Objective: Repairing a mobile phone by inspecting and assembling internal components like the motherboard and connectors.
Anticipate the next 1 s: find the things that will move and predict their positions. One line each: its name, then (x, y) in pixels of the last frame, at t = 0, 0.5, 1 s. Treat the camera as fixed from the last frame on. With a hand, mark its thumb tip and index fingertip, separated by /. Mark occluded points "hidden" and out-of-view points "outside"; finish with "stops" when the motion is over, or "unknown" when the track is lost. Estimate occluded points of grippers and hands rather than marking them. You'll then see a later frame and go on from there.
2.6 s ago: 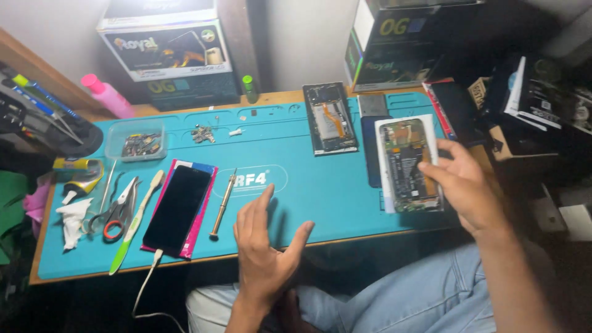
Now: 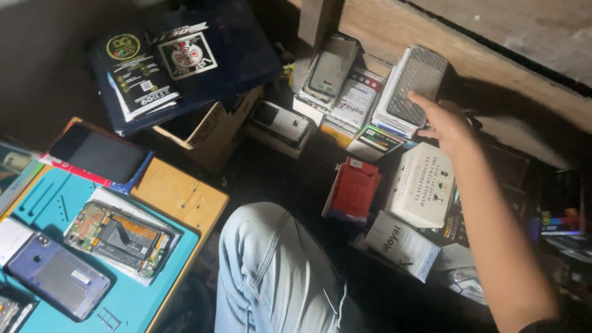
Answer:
stack of bubble-wrapped phone screens: (412, 90) (406, 94) (200, 170)
right hand: (406, 90)/(433, 104) (395, 96)/(404, 99) (184, 132)/(128, 119)

